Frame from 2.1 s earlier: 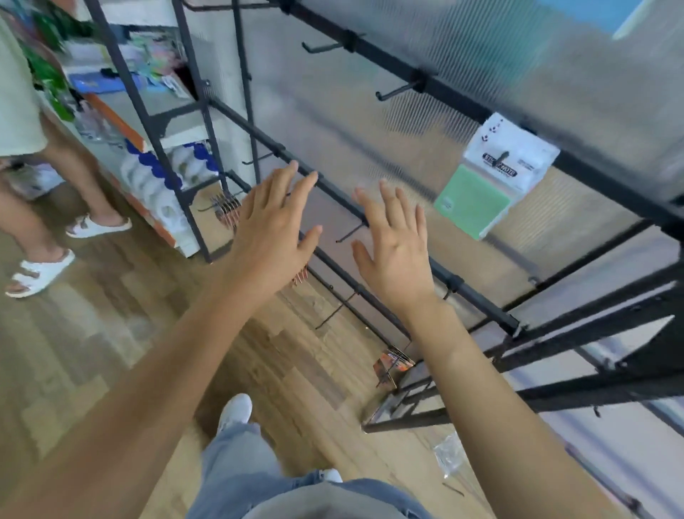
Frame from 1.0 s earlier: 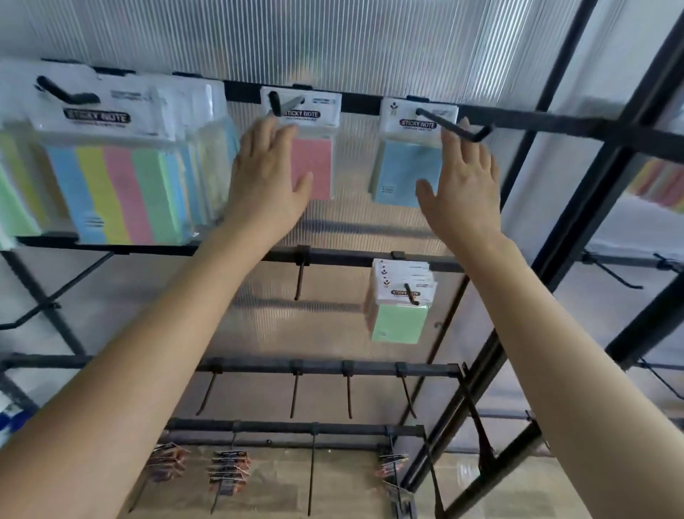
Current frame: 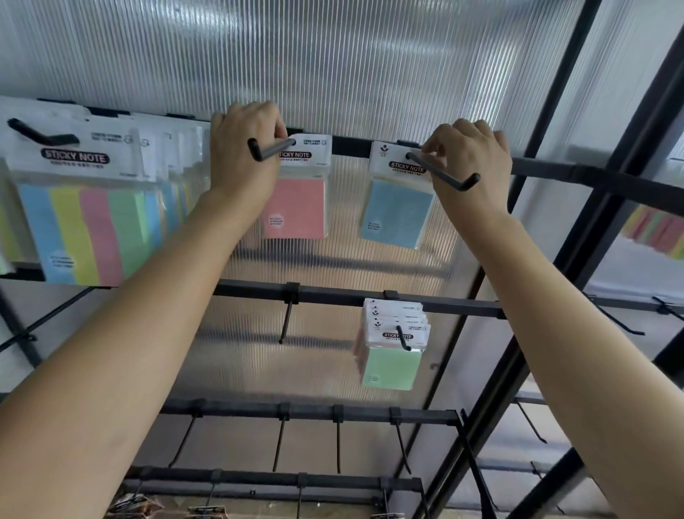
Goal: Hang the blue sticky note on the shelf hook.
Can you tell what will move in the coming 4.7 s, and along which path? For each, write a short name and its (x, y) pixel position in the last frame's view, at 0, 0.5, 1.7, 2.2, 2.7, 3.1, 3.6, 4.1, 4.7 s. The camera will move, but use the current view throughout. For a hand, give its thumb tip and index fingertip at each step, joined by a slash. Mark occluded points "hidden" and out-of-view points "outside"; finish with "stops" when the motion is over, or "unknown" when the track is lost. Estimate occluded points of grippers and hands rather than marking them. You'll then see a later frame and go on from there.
pink sticky note pack: (297, 193) (289, 192) (261, 236) (276, 284) (361, 408) (528, 454) outside outside outside
blue sticky note pack: (399, 199) (406, 200) (446, 249) (454, 286) (499, 448) (638, 492) outside outside outside
left hand: (273, 121)/(276, 131) (284, 117)/(279, 125) (247, 128)/(249, 123) (272, 183)/(276, 181) (361, 329)/(362, 338) (520, 378)/(522, 387) outside outside outside
right hand: (427, 144)/(433, 144) (428, 146)/(435, 151) (512, 164)/(490, 169) (517, 202)/(499, 206) (590, 401)/(568, 402) outside outside outside outside

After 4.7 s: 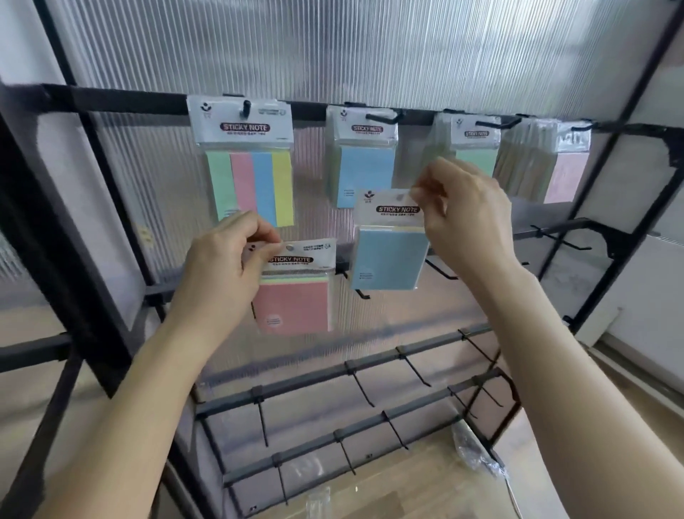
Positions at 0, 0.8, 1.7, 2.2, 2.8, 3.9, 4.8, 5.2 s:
pink sticky note pack: (293, 290) (325, 267) (317, 268) (363, 291) (522, 273) (572, 167) (578, 168) (578, 168)
blue sticky note pack: (390, 243) (389, 164) (365, 164) (368, 170) stops
left hand: (277, 243)/(277, 247) (309, 222)/(311, 225) (300, 222)/(304, 226) (354, 250)/(357, 254) (521, 231)/(530, 236) (593, 118)/(596, 121) (572, 169)/(550, 141) (554, 270)/(530, 236)
right hand: (423, 186)/(421, 191) (421, 99)/(414, 107) (392, 124)/(399, 96) (436, 232)/(440, 186) (589, 231)/(587, 191) (606, 176)/(618, 135) (599, 203)/(598, 165) (577, 272)/(574, 230)

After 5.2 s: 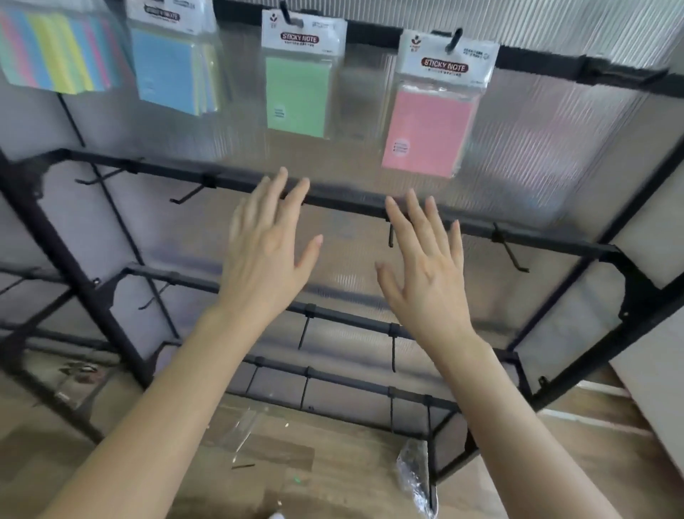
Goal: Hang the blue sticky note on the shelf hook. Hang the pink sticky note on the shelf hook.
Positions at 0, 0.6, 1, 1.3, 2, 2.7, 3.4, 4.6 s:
left hand: (317, 232)/(299, 179) (68, 339)/(37, 290) outside outside outside outside outside outside
right hand: (385, 260)/(391, 198) (141, 326)/(128, 270) outside outside outside outside outside outside

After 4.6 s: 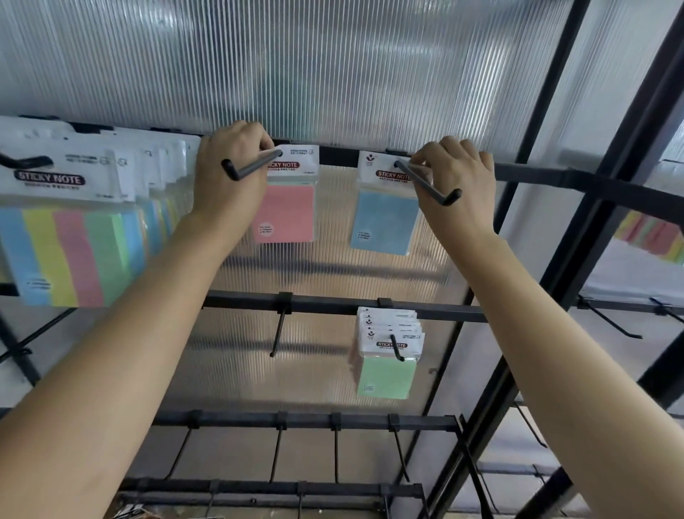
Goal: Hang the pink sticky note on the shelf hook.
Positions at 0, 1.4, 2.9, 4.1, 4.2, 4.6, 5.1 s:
pink sticky note pack: (286, 198) (228, 251) (537, 485) outside outside outside outside
blue sticky note pack: (386, 208) (421, 262) (632, 477) outside outside outside outside
left hand: (261, 142)/(265, 149) (222, 149)/(225, 142) (518, 385)/(508, 379) outside outside outside outside
right hand: (414, 162)/(420, 161) (491, 184)/(477, 186) outside outside outside outside outside

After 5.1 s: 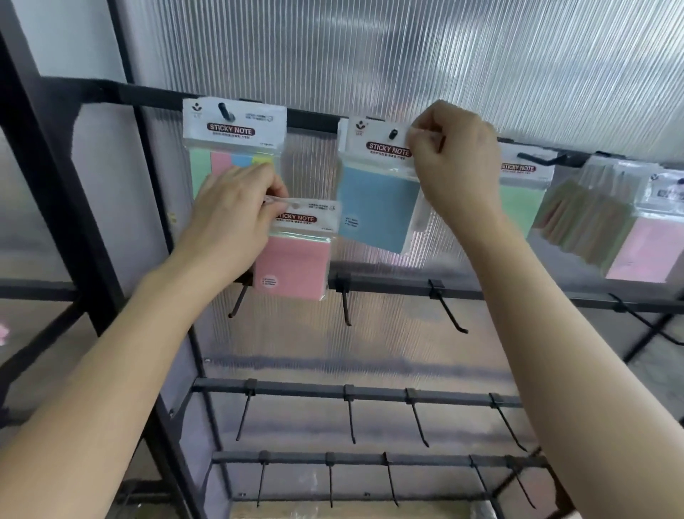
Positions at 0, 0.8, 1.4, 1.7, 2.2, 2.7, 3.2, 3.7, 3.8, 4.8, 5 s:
pink sticky note pack: (295, 253) (302, 274) (367, 309) (417, 318) (492, 326) (593, 309) (646, 299) outside outside (653, 218) (639, 209)
left hand: (285, 195)/(283, 195) (304, 222)/(304, 226) (380, 261)/(379, 267) (442, 276)/(443, 283) (561, 285)/(563, 294) outside outside outside outside outside outside
right hand: (421, 134)/(409, 139) (422, 159)/(430, 129) (489, 254)/(497, 209) (556, 298)/(572, 249) (651, 299)/(660, 250) outside outside outside outside outside outside

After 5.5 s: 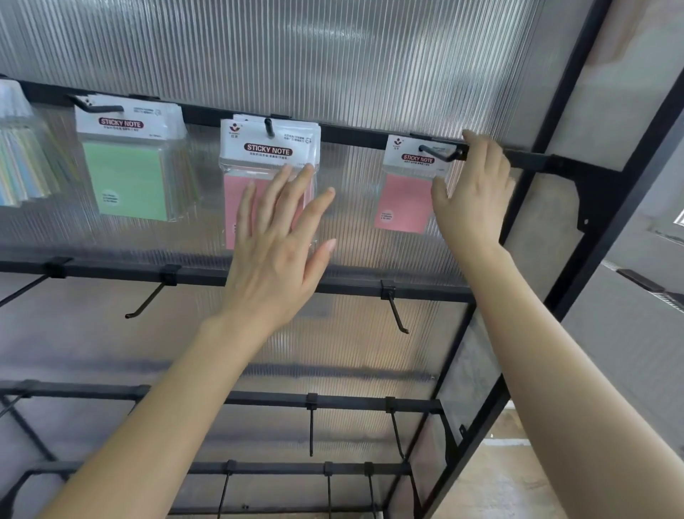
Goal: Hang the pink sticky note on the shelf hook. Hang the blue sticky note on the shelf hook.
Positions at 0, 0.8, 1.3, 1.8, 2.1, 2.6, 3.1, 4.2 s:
left hand: (330, 231)/(323, 187) (124, 394)/(117, 335) outside unknown
right hand: (445, 177)/(468, 133) (218, 384)/(203, 323) outside outside outside outside outside outside

